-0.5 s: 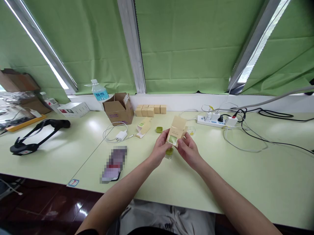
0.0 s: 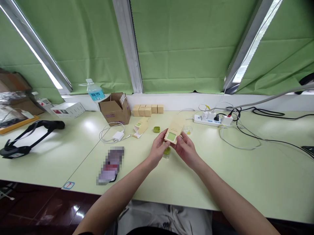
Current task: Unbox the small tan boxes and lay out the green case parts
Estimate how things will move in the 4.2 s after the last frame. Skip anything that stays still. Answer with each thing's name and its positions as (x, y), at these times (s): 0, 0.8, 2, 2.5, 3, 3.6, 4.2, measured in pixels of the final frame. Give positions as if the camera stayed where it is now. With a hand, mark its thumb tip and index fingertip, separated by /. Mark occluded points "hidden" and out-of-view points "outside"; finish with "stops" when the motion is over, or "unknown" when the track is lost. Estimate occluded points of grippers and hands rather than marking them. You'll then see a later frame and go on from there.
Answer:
small tan box with green label: (174, 131) (171, 131) (177, 137) (177, 138) (174, 144) (150, 128) (137, 141)
left hand: (171, 141)/(170, 129) (167, 139)/(162, 128) (166, 138)/(167, 142) (168, 139)/(172, 133) (171, 143)/(173, 140) (147, 129)/(143, 131) (134, 140)/(128, 131)
right hand: (178, 135)/(174, 130) (175, 142)/(185, 122) (175, 140)/(179, 131) (175, 140)/(180, 133) (179, 138)/(181, 141) (180, 139)/(181, 127) (177, 142)/(173, 134)

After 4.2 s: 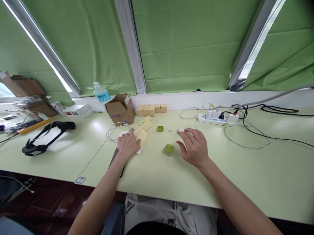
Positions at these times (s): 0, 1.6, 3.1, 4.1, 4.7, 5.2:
small tan box with green label: (141, 140) (143, 130) stops
green case lid: (169, 149) (169, 149) (173, 146) (161, 136) (164, 138) (169, 145)
clear plastic case base: (168, 153) (168, 153) (173, 151) (192, 138) stops
small white roll: hidden hidden hidden (165, 138) (167, 139) (172, 147)
left hand: (138, 139)/(133, 131) (147, 122)/(141, 116) (173, 145)/(176, 145) (160, 134)/(160, 135) (162, 137)/(161, 137) (170, 142)/(167, 145)
right hand: (180, 140)/(176, 133) (180, 141)/(176, 133) (170, 153)/(172, 146) (193, 141)/(194, 134) (197, 136)/(196, 128) (176, 148)/(169, 145)

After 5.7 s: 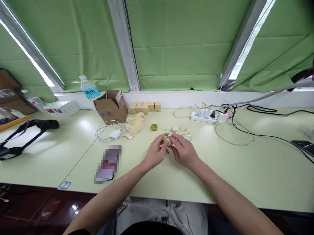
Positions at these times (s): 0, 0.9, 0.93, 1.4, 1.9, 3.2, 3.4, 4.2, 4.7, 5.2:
small white roll: (168, 142) (168, 142) (168, 142) (171, 140) (181, 130) (175, 137) (176, 137) hidden hidden hidden
left hand: (169, 140)/(170, 135) (164, 141)/(169, 136) (164, 141)/(169, 136) (171, 142)/(172, 135) (163, 139)/(164, 133) (163, 139)/(162, 131) (163, 139)/(162, 131) (172, 148)/(172, 138) (170, 147)/(173, 138) (169, 146)/(170, 137)
right hand: (173, 144)/(167, 137) (170, 144)/(167, 140) (170, 144)/(167, 140) (172, 143)/(169, 136) (180, 133)/(179, 128) (179, 139)/(176, 132) (179, 139)/(177, 132) (172, 141)/(169, 143) (172, 141)/(169, 142) (174, 141)/(172, 141)

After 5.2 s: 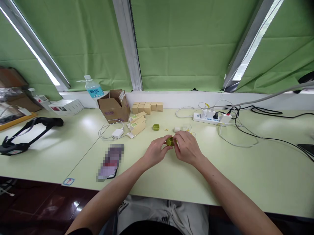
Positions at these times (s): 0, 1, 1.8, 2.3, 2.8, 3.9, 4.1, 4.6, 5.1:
green case lid: (169, 142) (150, 129) (153, 129) (156, 133) stops
tiny yellow-green ring: (173, 140) (167, 132) (165, 135) stops
left hand: (170, 146)/(173, 137) (151, 133)/(151, 125) (156, 132)/(154, 126) (156, 135)/(156, 132) (154, 135)/(154, 128) (154, 137)/(157, 133) (153, 136)/(155, 132) (146, 113)/(147, 106) (151, 116)/(151, 107)
right hand: (176, 141)/(174, 141) (169, 132)/(168, 133) (187, 136)/(185, 135) (184, 140)/(181, 134) (180, 136)/(178, 133) (192, 138)/(188, 130) (194, 139)/(191, 128) (205, 144)/(206, 139) (204, 143)/(202, 135)

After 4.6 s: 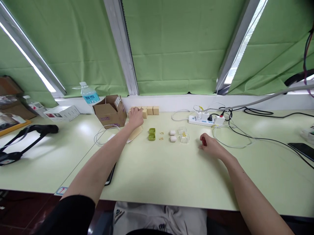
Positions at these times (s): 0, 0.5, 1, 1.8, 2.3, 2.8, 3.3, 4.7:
small tan box with green label: (144, 113) (145, 114) (143, 116) (165, 138) (166, 142) (166, 142) (169, 141) (183, 130)
left hand: (142, 117)/(143, 111) (147, 120)/(147, 111) (146, 120)/(146, 114) (165, 136)/(159, 132) (162, 143)/(162, 131) (153, 141)/(160, 134) (160, 140)/(162, 143) (160, 141)/(161, 142)
right hand: (201, 146)/(201, 142) (199, 145)/(197, 137) (198, 145)/(196, 134) (165, 145)/(167, 129) (168, 146)/(166, 136) (168, 147)/(167, 136) (169, 145)/(170, 134) (179, 134)/(187, 128)

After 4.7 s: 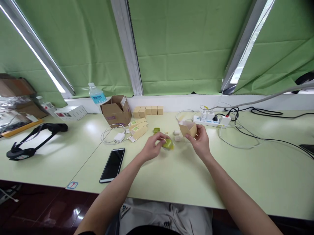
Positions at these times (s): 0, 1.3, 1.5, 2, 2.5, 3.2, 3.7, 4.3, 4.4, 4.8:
small tan box with green label: (188, 129) (177, 132) (174, 134) (178, 134) (175, 135) (181, 132) (177, 138) (178, 130) stops
left hand: (165, 140)/(166, 141) (171, 143)/(171, 132) (172, 143)/(170, 130) (173, 145)/(171, 130) (173, 146)/(171, 132) (169, 143)/(169, 138) (170, 145)/(174, 144) (169, 145)/(171, 141) (168, 144)/(170, 142) (171, 143)/(171, 143)
right hand: (184, 134)/(192, 127) (181, 138)/(176, 131) (178, 139)/(174, 132) (178, 139)/(174, 132) (175, 141)/(172, 133) (183, 134)/(178, 135) (184, 132)/(177, 135) (183, 134)/(176, 132) (183, 134)/(176, 132) (180, 135)/(174, 133)

